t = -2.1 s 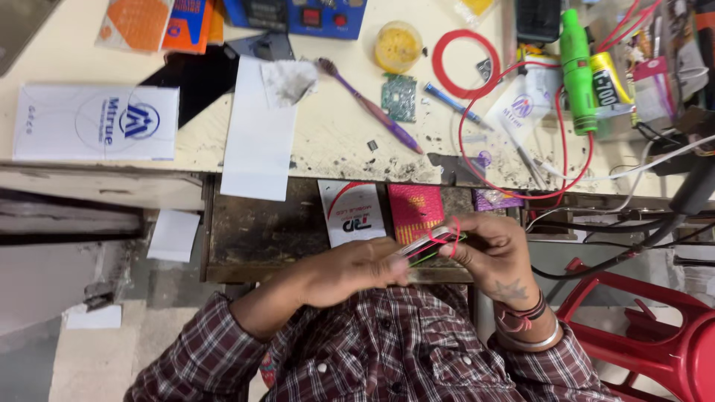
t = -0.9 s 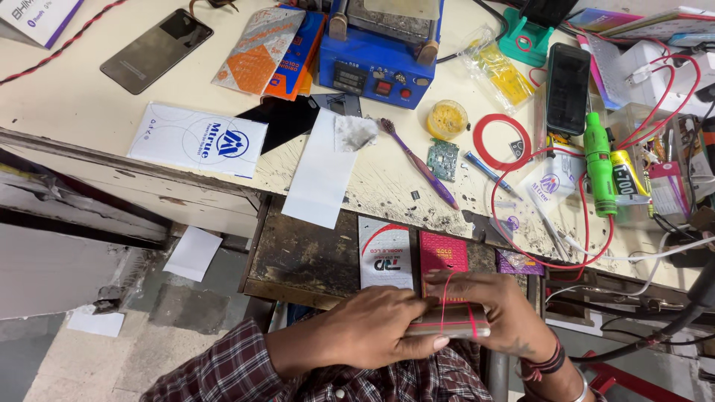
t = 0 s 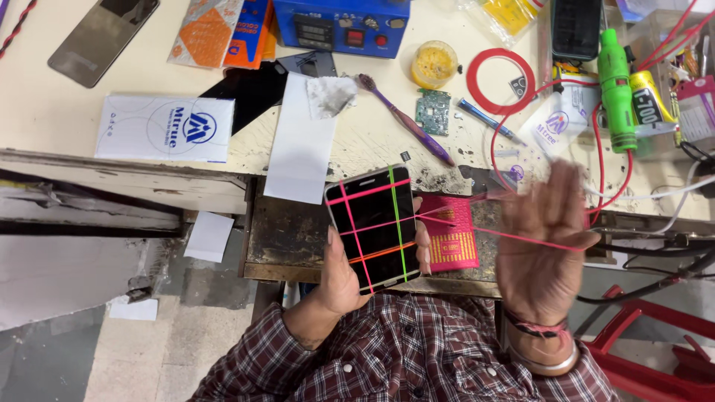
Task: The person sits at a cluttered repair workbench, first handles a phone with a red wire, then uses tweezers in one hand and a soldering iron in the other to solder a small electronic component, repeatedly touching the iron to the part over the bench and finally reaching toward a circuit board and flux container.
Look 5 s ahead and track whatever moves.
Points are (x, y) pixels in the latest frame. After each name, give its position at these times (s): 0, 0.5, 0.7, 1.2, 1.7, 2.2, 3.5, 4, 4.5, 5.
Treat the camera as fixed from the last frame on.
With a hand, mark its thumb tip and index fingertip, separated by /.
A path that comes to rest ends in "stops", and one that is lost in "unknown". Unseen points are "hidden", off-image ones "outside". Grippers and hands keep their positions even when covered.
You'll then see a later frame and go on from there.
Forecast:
smartphone wrapped in rubber bands: (374, 230) (386, 244) (404, 249) (411, 243) (399, 222) (439, 273) (460, 236) hidden hidden hidden
red rubber band: (492, 231) (489, 236) (495, 234) (434, 278) (474, 197) (445, 261) hidden hidden hidden hidden
left hand: (325, 225)/(414, 203) (338, 231)/(430, 220) (356, 236)/(440, 232) (408, 231)/(432, 249) (366, 229)/(410, 205) (448, 288)/(419, 287) (388, 260)/(395, 215) (350, 230)/(358, 202) (354, 241)/(360, 229) (381, 253)/(374, 248)
right hand: (609, 235)/(561, 176) (595, 215)/(497, 163) (569, 206)/(471, 169) (463, 339)/(420, 269) (549, 196)/(504, 171) (447, 296)/(434, 262) (537, 243)/(525, 213) outside outside outside

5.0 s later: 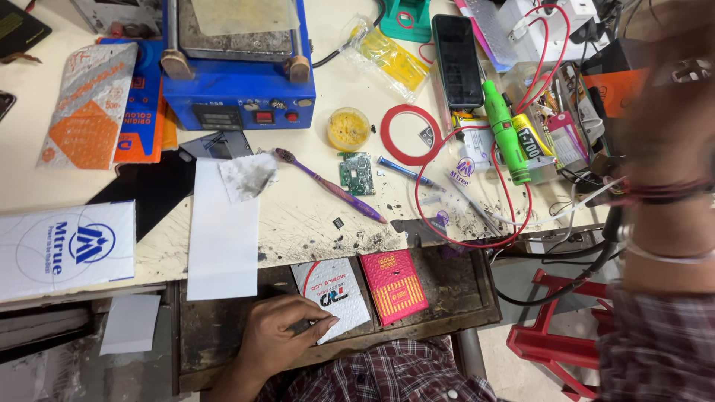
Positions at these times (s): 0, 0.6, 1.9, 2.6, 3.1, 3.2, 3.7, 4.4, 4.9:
green-handled soldering iron: outside outside outside outside outside outside (664, 305) (455, 250) (442, 229)
left hand: (331, 321)/(323, 316) (327, 316)/(320, 315) (332, 321)/(328, 316) (323, 253)/(329, 245) (318, 258)/(329, 249) (320, 258)/(330, 249) (322, 256)/(330, 244) (303, 261)/(310, 247) (305, 251)/(313, 242)
right hand: (623, 36)/(638, 14) (457, 76)/(469, 41) (424, 72)/(428, 62) (707, 224)/(709, 211) outside outside (695, 300)/(685, 294) (451, 259)/(446, 243) (437, 227)/(425, 224)

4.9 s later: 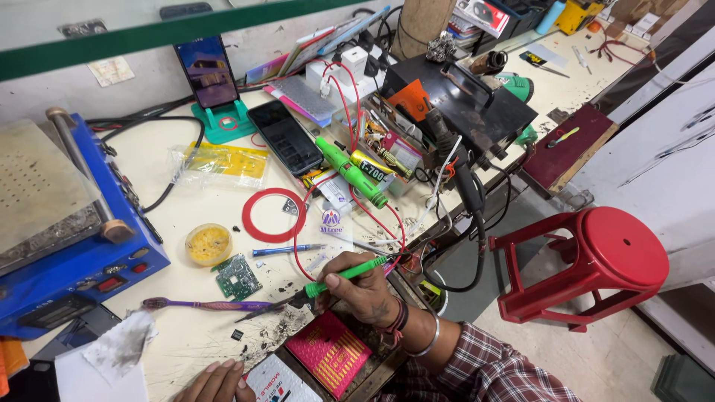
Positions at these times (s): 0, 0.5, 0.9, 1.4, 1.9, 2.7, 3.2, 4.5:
green-handled soldering iron: (335, 279) (311, 275) (316, 264) (365, 252) (352, 260) (330, 273) (402, 224) (491, 212)
left hand: (240, 367)/(243, 354) (243, 371)/(245, 356) (252, 374)/(248, 351) (342, 290)/(392, 270) (288, 243)/(353, 175) (252, 381)/(246, 371) (309, 348)/(298, 343) (347, 191)/(353, 179)
right hand: (330, 280)/(321, 282) (303, 283)/(302, 277) (309, 265)/(308, 263) (302, 269)/(297, 261) (310, 269)/(301, 248) (334, 272)/(338, 260) (428, 221)/(420, 215) (510, 212)/(498, 210)

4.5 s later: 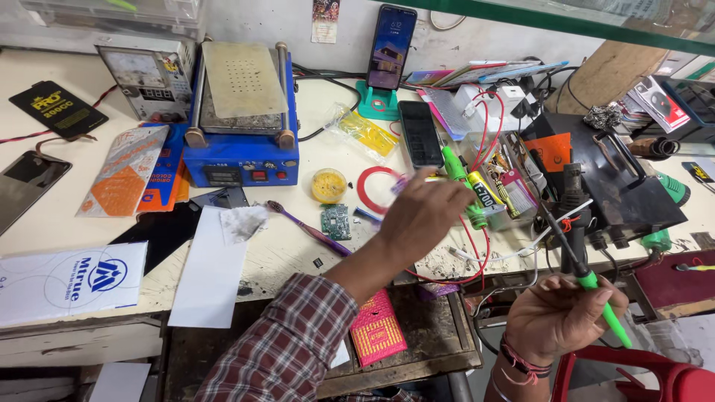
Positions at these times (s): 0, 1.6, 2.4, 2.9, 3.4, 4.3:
green-handled soldering iron: (592, 285) (433, 238) (415, 263) (406, 265) stops
metal tweezers: hidden (262, 234) (285, 262) (284, 264) (284, 268) (278, 268)
left hand: (460, 201)/(471, 193) (277, 235)/(275, 226) (295, 261)/(290, 256) stops
right hand: (611, 297)/(596, 291) (450, 242)/(447, 237) (406, 255)/(404, 258) (394, 256)/(392, 259) stops

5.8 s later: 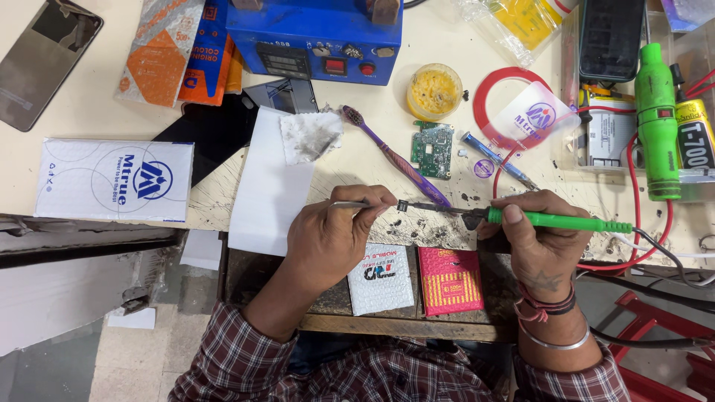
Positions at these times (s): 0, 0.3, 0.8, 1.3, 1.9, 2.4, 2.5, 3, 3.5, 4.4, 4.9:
green-handled soldering iron: (523, 219) (518, 215) (515, 214) (505, 212) (496, 201) (496, 200) (497, 199) (497, 197) (497, 196) (519, 211) (520, 211)
metal tweezers: (360, 204) (358, 203) (357, 206) (352, 202) (348, 195) (348, 191) (349, 190) (353, 189) (354, 188) (361, 202) (363, 204)
left hand: (384, 205)/(368, 195) (383, 204)/(365, 199) (383, 208)/(367, 196) (379, 205)/(362, 195) (373, 201)/(355, 193) (372, 198)/(352, 191) (371, 197)/(353, 190) (374, 196)/(358, 187) (374, 195)/(361, 184) (385, 210)/(369, 202) (386, 210)/(366, 203)
right hand: (509, 207)/(501, 209) (505, 204)/(498, 208) (503, 205)/(494, 207) (495, 206)/(488, 204) (490, 196)/(481, 197) (488, 193)/(478, 195) (487, 192)/(478, 193) (487, 190)/(478, 192) (489, 190)/(479, 191) (507, 202)/(501, 205) (509, 202)/(502, 204)

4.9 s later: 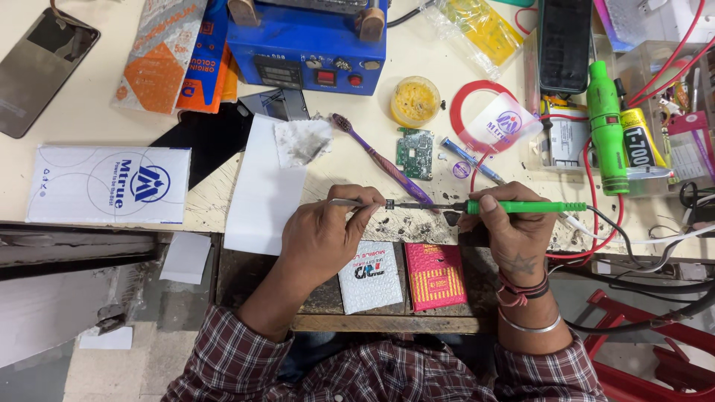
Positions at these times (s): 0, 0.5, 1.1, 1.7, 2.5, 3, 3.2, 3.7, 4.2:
green-handled soldering iron: (494, 207) (484, 201) (475, 199) (476, 200) (493, 207) (493, 206) (494, 205) (495, 203) (475, 207)
metal tweezers: (353, 202) (349, 199) (341, 197) (341, 197) (352, 203) (352, 203) (352, 202) (351, 201) (333, 206)
right hand: (484, 199)/(478, 201) (476, 194)/(470, 198) (468, 194)/(460, 197) (469, 193)/(461, 196) (483, 197)/(478, 201) (485, 196)/(480, 199) (484, 196)/(478, 200) (484, 195)/(478, 201) (469, 201)/(460, 204)

